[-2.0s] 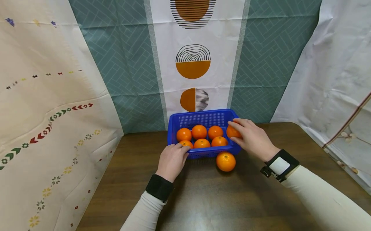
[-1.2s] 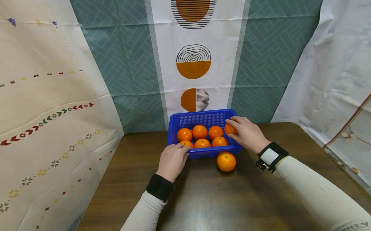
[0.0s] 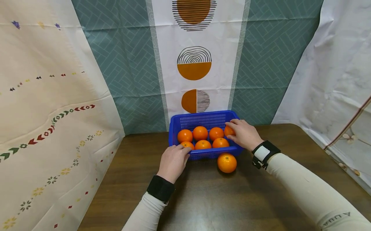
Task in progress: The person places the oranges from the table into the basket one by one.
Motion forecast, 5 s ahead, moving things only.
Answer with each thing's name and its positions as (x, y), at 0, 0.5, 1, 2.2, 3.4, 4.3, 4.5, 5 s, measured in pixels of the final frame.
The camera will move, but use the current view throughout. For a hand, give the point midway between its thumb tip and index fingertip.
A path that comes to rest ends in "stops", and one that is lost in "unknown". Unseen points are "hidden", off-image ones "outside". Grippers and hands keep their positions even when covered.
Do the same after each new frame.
right hand: (225, 130) (224, 132) (223, 133) (223, 133) (222, 132) (222, 133) (223, 134) (221, 137)

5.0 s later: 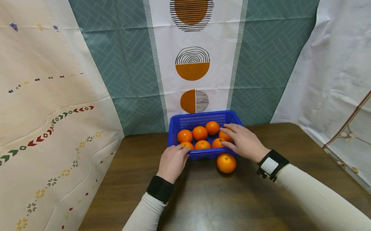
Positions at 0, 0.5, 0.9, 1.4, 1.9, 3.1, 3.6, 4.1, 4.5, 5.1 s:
right hand: (220, 137) (218, 142) (218, 147) (219, 153) (220, 160) (219, 169) stops

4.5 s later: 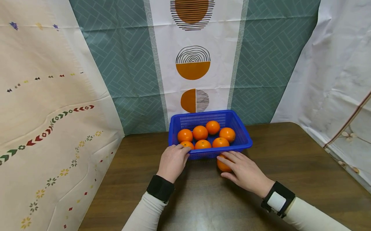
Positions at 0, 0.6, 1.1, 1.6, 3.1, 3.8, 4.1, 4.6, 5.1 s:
orange: (227, 162) (227, 162) (227, 162) (227, 162) (226, 164) (224, 163) (223, 159) (222, 151) (220, 142)
right hand: (218, 167) (218, 166) (219, 166) (219, 166) (220, 168) (218, 168) (218, 164) (217, 155) (215, 145)

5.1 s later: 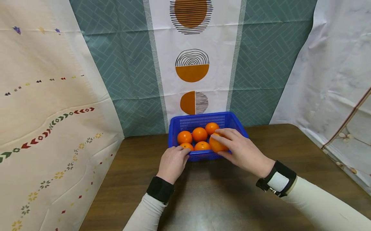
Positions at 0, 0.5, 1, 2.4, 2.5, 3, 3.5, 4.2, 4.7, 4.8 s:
orange: (219, 142) (218, 140) (216, 136) (213, 131) stops
right hand: (214, 146) (212, 143) (211, 138) (207, 131) stops

